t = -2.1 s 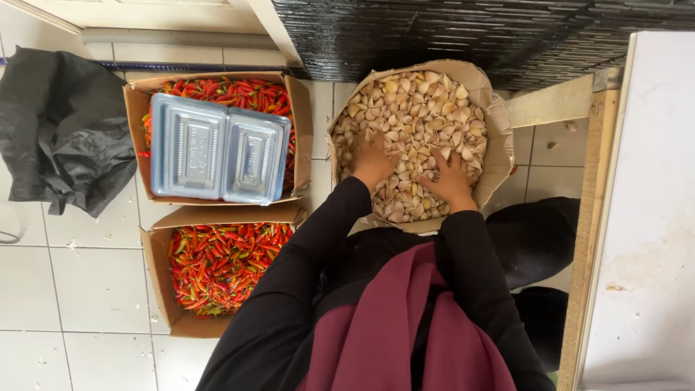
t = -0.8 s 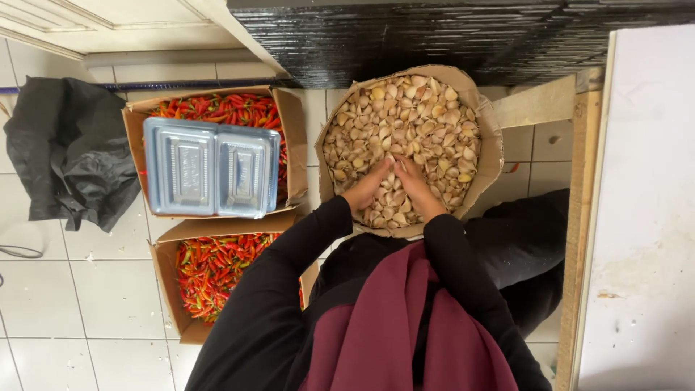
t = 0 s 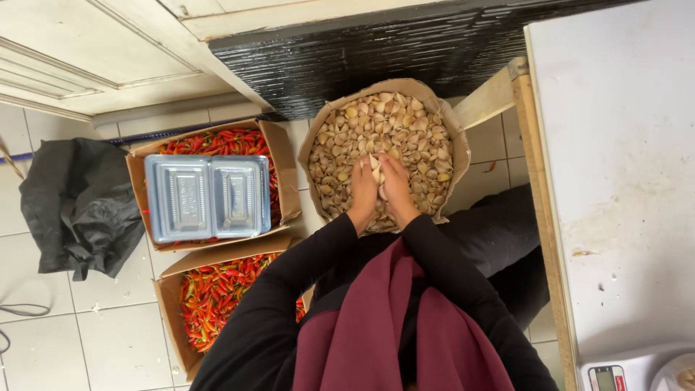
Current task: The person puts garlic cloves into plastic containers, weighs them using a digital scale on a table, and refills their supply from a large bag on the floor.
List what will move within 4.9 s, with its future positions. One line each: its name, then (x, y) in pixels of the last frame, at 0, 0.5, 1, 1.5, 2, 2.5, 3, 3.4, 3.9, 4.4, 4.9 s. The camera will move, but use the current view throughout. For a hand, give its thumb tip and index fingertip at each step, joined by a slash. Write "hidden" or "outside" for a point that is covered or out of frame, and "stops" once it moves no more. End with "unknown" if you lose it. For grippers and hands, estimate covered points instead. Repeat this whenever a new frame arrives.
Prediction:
handful of garlic cloves: (378, 176) (359, 175) (386, 151) outside (689, 194) (658, 202) stops
handful of garlic cloves: hidden hidden hidden hidden hidden hidden hidden (384, 203) (386, 207) (396, 189) (392, 187)
left hand: (368, 158)/(373, 156) (346, 168)/(354, 163) (384, 151)/(391, 138) outside outside (679, 156)/outside (368, 172)/(347, 165) (384, 168)/(365, 174) (380, 183)/(371, 184) (389, 169)/(393, 161) (380, 169)/(385, 159)
right hand: (387, 159)/(380, 155) (383, 151)/(376, 143) (444, 141)/(439, 128) outside outside outside (394, 181)/(409, 160) (389, 183)/(405, 179) (390, 184)/(399, 186) (391, 171)/(389, 172) (388, 163)/(386, 161)

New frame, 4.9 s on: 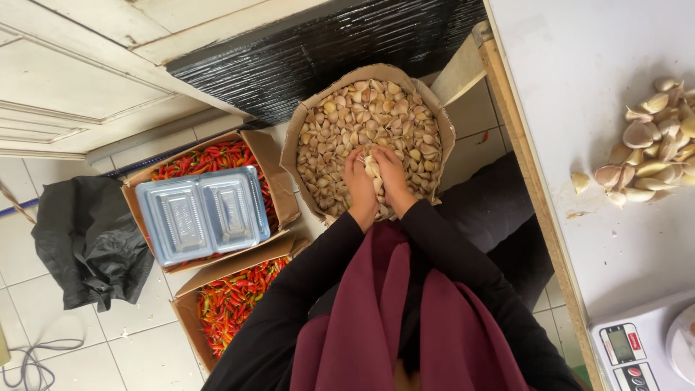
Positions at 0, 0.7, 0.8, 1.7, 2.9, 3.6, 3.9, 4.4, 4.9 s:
handful of garlic cloves: (375, 176) (367, 156) (383, 148) outside hidden hidden hidden hidden hidden
handful of garlic cloves: hidden hidden hidden hidden hidden (379, 195) (381, 194) (386, 191) (375, 163)
left hand: (358, 160)/(362, 148) (348, 141)/(347, 121) (364, 133)/(363, 110) outside (380, 177)/(350, 158) (371, 161)/(361, 167) (379, 163)/(366, 170) (387, 159)/(384, 166) (364, 152)/(369, 149)
right hand: (367, 153)/(366, 150) (369, 117)/(366, 103) (390, 107)/(386, 90) outside (394, 186)/(378, 157) (370, 184)/(388, 165) (366, 195)/(383, 168) (372, 181)/(388, 167) (371, 153)/(384, 149)

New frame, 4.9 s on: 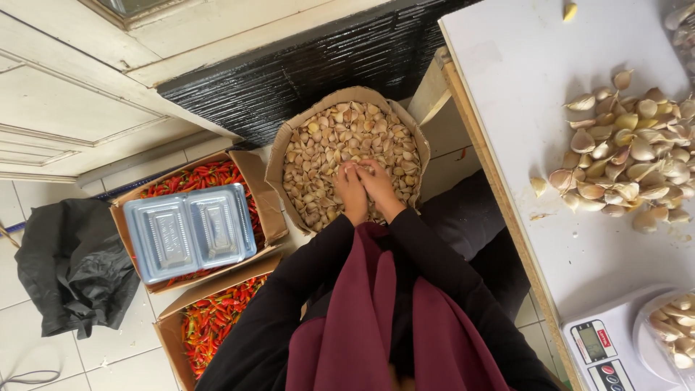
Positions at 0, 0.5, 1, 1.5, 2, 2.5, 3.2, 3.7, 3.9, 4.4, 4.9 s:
handful of garlic cloves: (359, 176) (354, 149) (470, 127) outside outside hidden hidden hidden hidden hidden hidden
left hand: (348, 165)/(353, 162) (337, 138)/(349, 131) (451, 125)/(471, 97) outside outside (599, 51)/(604, 18) (686, 122)/outside outside outside outside outside
right hand: (356, 166)/(368, 163) (343, 141)/(348, 127) (452, 129)/(474, 93) outside outside outside (632, 241)/(678, 226) outside outside (681, 224)/(685, 221) outside

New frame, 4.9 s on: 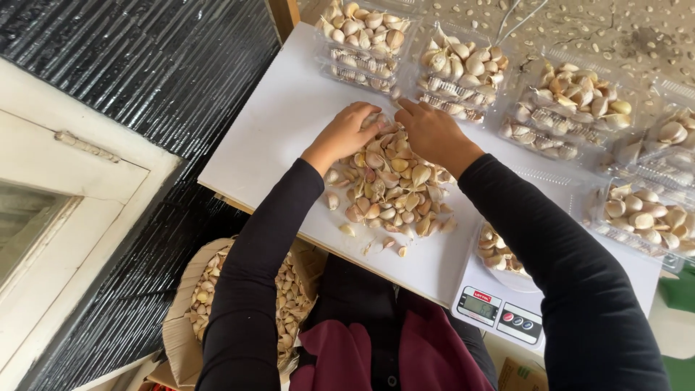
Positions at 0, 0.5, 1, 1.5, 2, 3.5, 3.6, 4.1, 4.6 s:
left hand: (383, 124)/(382, 111) (384, 122)/(387, 108) (387, 121)/(387, 102) (385, 126)/(386, 98) (386, 125)/(387, 117) (404, 208)/(375, 165) (403, 208)/(377, 167) (401, 214)/(379, 175) (516, 278)/(519, 242)
right hand: (411, 124)/(402, 118) (411, 119)/(401, 115) (389, 120)/(393, 93) (398, 126)/(399, 95) (404, 129)/(390, 102) (412, 203)/(414, 166) (407, 199)/(410, 168) (427, 197)/(427, 170) (574, 257)/(572, 236)

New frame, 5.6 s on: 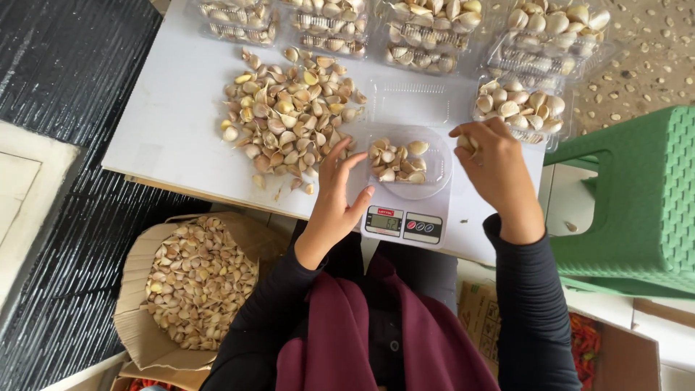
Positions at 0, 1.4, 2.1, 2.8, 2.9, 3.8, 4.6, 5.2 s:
small bunch of garlic cloves: (468, 143) (444, 158) (431, 142) (446, 140) (447, 141) (435, 149) (457, 149) (440, 150)
left hand: (371, 188)/(367, 153) (399, 167)/(399, 150) (377, 149)/(381, 128) (393, 153)/(401, 141) (395, 155)/(398, 148) (403, 162)/(405, 158) (429, 177)/(425, 168) (426, 176)/(429, 163)
right hand: (460, 151)/(455, 134) (436, 159)/(435, 150) (418, 145)/(419, 134) (435, 150)/(434, 133) (436, 155)/(432, 134) (428, 148)/(427, 139) (454, 159)/(445, 139) (450, 151)/(448, 140)

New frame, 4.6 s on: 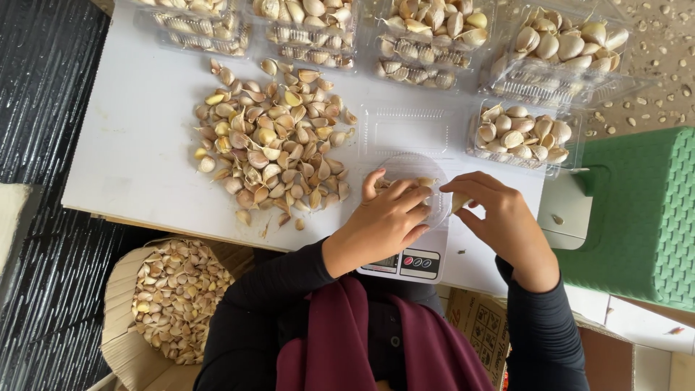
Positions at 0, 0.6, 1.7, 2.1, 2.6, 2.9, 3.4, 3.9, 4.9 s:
small bunch of garlic cloves: (459, 200) (440, 193) (436, 186) hidden hidden hidden hidden hidden hidden
left hand: (429, 225)/(425, 214) (426, 224)/(428, 209) (414, 225)/(419, 211) (323, 223)/(293, 172) (325, 208)/(300, 177) (314, 199)/(300, 173) (302, 197)/(298, 179) (300, 198)/(293, 172) (382, 222)/(393, 204)
right hand: (456, 209)/(447, 189) (451, 195)/(449, 184) (459, 178)/(455, 179) (364, 214)/(357, 198) (349, 208)/(312, 170) (325, 202)/(302, 169) (323, 186)/(305, 167) (321, 168)/(308, 165) (444, 193)/(446, 186)

